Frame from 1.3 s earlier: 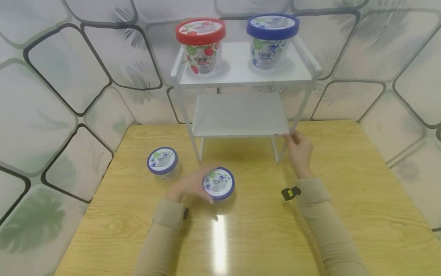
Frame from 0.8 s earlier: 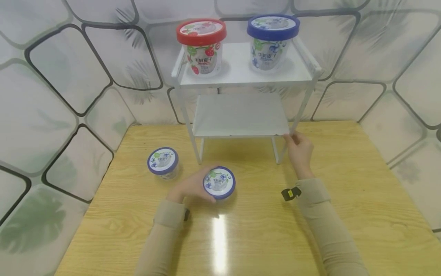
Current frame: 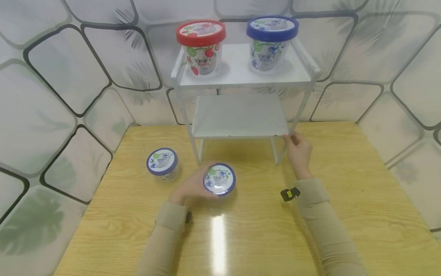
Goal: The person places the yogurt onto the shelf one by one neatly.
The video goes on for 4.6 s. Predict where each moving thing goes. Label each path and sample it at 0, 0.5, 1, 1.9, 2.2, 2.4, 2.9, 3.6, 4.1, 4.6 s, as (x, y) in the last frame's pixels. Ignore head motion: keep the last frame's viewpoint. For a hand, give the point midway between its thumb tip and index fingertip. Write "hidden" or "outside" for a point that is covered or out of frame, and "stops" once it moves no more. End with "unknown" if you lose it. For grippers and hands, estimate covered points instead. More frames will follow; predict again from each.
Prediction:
blue-lidded yogurt cup: (219, 182) (217, 170) (214, 153) (216, 130) (219, 123) (221, 119) (218, 111) (217, 113) (218, 112) (213, 110)
left hand: (218, 179) (215, 167) (211, 151) (212, 126) (216, 118) (217, 113) (215, 108) (212, 108) (214, 112) (208, 110)

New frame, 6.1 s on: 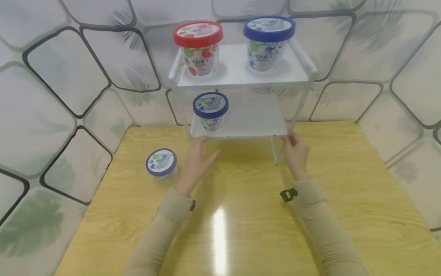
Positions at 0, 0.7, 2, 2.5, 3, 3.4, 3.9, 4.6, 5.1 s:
blue-lidded yogurt cup: (162, 165) (162, 165) (162, 165) (162, 165) (166, 164) (168, 164) (183, 162) (223, 147) (248, 118)
left hand: (213, 144) (206, 151) (152, 154) (157, 159) (165, 161) (167, 162) (185, 160) (225, 144) (248, 115)

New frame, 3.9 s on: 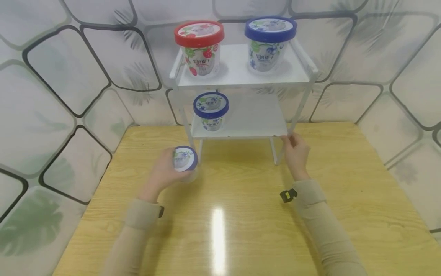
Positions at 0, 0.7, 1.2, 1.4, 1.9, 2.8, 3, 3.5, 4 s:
blue-lidded yogurt cup: (184, 162) (225, 147) (249, 118) (256, 109) (260, 107) stops
left hand: (185, 160) (225, 144) (248, 116) (255, 106) (260, 102) (263, 101) (259, 105) (187, 123) (192, 135)

